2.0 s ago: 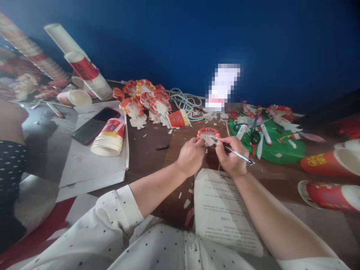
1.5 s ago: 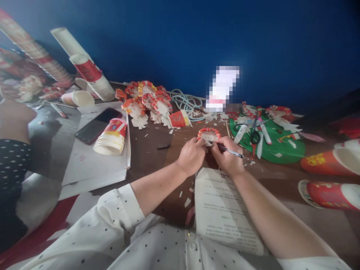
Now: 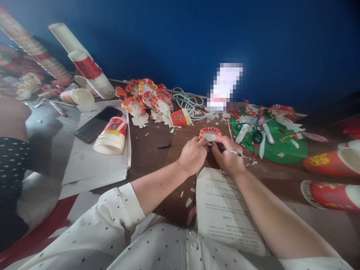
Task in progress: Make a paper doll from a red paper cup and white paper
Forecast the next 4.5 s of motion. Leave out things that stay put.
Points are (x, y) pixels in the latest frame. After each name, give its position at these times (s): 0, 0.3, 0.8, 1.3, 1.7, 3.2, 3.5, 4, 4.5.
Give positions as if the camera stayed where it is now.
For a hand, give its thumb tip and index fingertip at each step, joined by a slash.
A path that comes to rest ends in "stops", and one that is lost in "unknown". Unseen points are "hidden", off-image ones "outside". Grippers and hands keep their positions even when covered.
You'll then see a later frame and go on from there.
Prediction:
paper doll head with red headdress: (210, 135) (211, 136) (211, 136) (210, 136) (210, 136) (226, 125) (222, 126) (210, 127) (212, 129)
white paper doll body: hidden hidden hidden (208, 157) (208, 157) (208, 157) (204, 159) (217, 172) (224, 164)
black and silver pen: (229, 150) (236, 151) (235, 140) (224, 137) hidden (217, 145) (217, 145) hidden hidden
left hand: (207, 149)/(205, 151) (206, 149)/(205, 151) (202, 148)/(203, 148) (203, 144)/(205, 143) (193, 133)/(189, 126) (218, 137)/(212, 129) (202, 151)/(203, 144) (214, 152)/(209, 149) (219, 144)/(212, 144)
right hand: (213, 143)/(213, 143) (221, 139)/(222, 135) (232, 137)/(233, 124) (234, 138)/(229, 125) (233, 134)/(233, 126) (227, 133)/(229, 133) (224, 135)/(229, 133) (225, 131)/(227, 127) unknown

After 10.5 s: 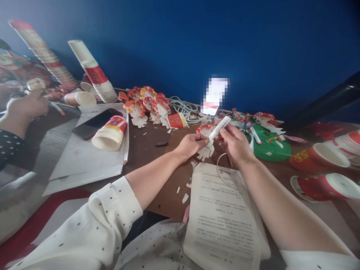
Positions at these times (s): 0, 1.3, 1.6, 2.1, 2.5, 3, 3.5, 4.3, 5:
paper doll head with red headdress: (205, 130) (205, 130) (205, 130) (205, 130) (208, 129) (212, 117) (209, 121) stops
white paper doll body: (206, 150) (205, 150) (199, 141) (195, 139) (195, 137) (198, 138) (201, 140) stops
white glue tube: (220, 127) hidden (240, 135) (238, 131) stops
left hand: (210, 140)/(209, 141) (210, 142)/(209, 142) (203, 131)/(201, 133) (196, 129)/(195, 131) (194, 128)/(193, 129) (199, 129)/(198, 130) (201, 132)/(200, 132) stops

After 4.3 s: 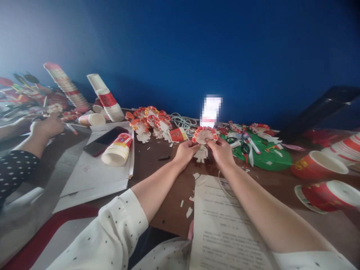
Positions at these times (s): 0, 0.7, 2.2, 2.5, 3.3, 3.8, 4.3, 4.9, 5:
right hand: (207, 138)/(207, 141) (207, 139)/(208, 140) (204, 140)/(203, 144) stops

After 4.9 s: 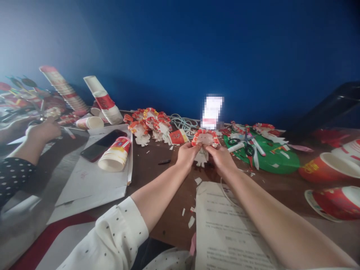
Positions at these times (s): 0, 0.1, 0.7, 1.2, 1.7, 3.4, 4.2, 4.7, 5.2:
white glue tube: (236, 147) (236, 147) (236, 147) (236, 147) (236, 147) (235, 147) (212, 140) (208, 147) (206, 151)
right hand: (204, 145)/(202, 144) (204, 145)/(202, 144) (203, 144)/(203, 146) (203, 143)/(202, 145) (203, 145)/(203, 144) (229, 145)/(234, 144) (209, 142)/(210, 137) (207, 149)/(204, 143) (206, 152)/(200, 146)

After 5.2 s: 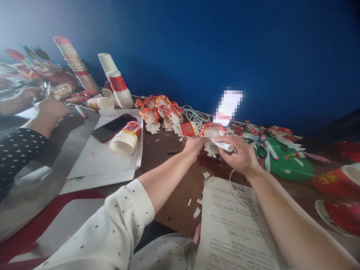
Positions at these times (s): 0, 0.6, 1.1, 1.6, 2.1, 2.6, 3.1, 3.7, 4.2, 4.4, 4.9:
paper doll head with red headdress: (213, 132) (214, 132) (213, 132) (212, 133) (212, 131) (218, 134) (221, 136) (220, 135) (223, 134) (224, 134) (226, 135)
white glue tube: (223, 146) (221, 143) (220, 145) (233, 143) (245, 141) (250, 142) stops
left hand: (210, 138)/(207, 140) (211, 139)/(208, 142) (210, 139)/(206, 142) (209, 139)/(206, 143) (208, 137)/(205, 143) (214, 139)/(211, 144) (216, 141)/(213, 145) (216, 141)/(213, 144) (217, 145)/(214, 147) stops

